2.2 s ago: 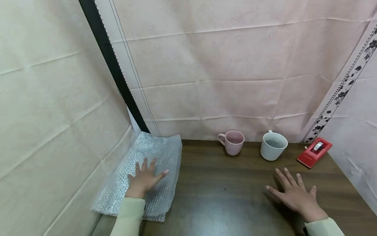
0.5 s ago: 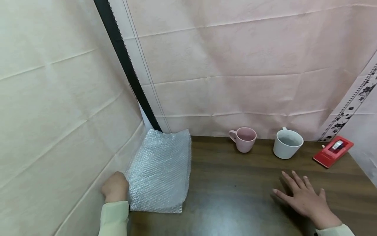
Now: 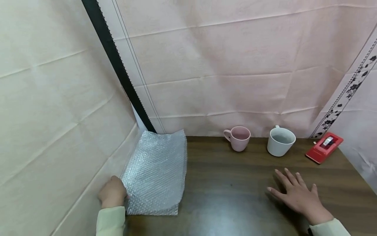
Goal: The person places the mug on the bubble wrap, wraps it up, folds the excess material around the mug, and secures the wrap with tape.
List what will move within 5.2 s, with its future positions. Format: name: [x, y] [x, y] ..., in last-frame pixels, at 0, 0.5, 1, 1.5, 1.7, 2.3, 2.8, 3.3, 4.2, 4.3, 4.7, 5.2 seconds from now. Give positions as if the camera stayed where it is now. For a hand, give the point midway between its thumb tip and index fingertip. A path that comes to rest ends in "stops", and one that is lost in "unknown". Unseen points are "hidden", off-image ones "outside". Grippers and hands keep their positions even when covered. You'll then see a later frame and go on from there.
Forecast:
bubble wrap sheet: [154, 172] [154, 173] [153, 174] [153, 174] [153, 174] [154, 174] [154, 175] [155, 172] [165, 173] [167, 173] [170, 175] [175, 175]
left hand: [120, 193] [122, 197] [124, 197] [126, 201] [126, 200] [146, 203] [157, 209] [160, 203] [188, 195] [191, 196] [184, 191] [141, 171]

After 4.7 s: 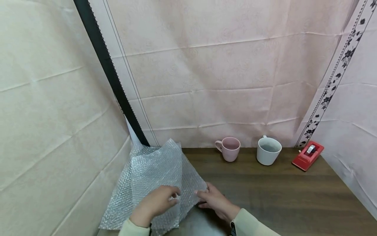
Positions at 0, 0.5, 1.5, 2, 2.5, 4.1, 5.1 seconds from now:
bubble wrap sheet: [164, 184] [170, 185] [196, 195] [209, 196] [231, 196] stops
left hand: [178, 199] [136, 182] [147, 189] [160, 196] [180, 201] [183, 200] [195, 194]
right hand: [195, 188] [199, 184] [234, 177] [249, 179] [269, 173] [271, 181] [271, 166]

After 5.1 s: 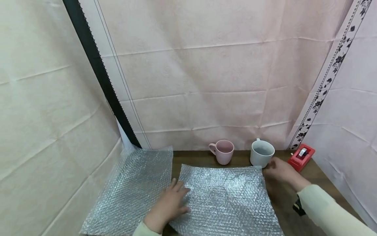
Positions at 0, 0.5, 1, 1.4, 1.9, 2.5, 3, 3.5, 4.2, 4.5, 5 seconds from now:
pink mug: [224, 152] [224, 152] [223, 152] [222, 152] [223, 152] [222, 152] [222, 145] [226, 161] [226, 180] [224, 187] [223, 192]
left hand: [189, 200] [201, 213] [202, 213] [201, 214] [200, 210] [196, 208] stops
right hand: [264, 169] [228, 155] [221, 149] [220, 148] [219, 146] [220, 146] [218, 136] [223, 155] [221, 177] [219, 183] [217, 189]

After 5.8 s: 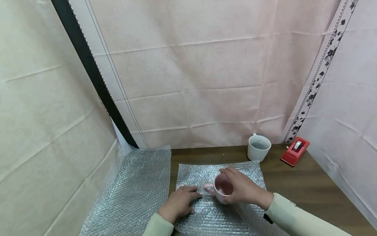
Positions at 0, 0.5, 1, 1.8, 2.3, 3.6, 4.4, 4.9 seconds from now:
bubble wrap sheet: [224, 200] [224, 200] [224, 200] [226, 205] [225, 206] [225, 207] [224, 207] [232, 206]
left hand: [197, 205] [208, 191] [214, 193] [213, 193] [215, 194] [175, 199] [177, 207] [195, 186]
right hand: [219, 187] [221, 185] [256, 167] [236, 174] [228, 186] [228, 178] stops

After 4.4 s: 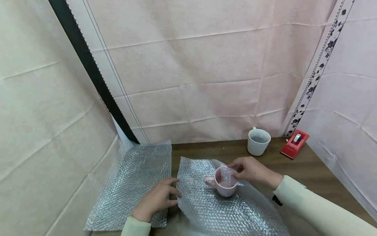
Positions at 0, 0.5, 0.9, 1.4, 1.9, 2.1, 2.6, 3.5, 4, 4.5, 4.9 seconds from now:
bubble wrap sheet: [225, 200] [232, 198] [235, 196] stops
left hand: [178, 201] [196, 179] [211, 170] [218, 169] [217, 166] [216, 172] [218, 183] [192, 158] [194, 155] [210, 158] [217, 166]
right hand: [229, 173] [230, 174] [229, 165] [227, 164] [227, 173] [227, 173] [227, 173] [226, 173] [225, 173] stops

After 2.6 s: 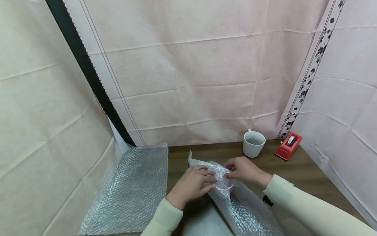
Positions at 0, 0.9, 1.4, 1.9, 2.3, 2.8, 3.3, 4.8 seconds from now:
bubble wrap sheet: [232, 198] [231, 196] [230, 196] [231, 196] [233, 196] [234, 196] [236, 196] [234, 190]
left hand: [214, 184] [189, 159] [191, 157] [207, 160] [213, 167] [218, 176] [221, 181] [213, 179]

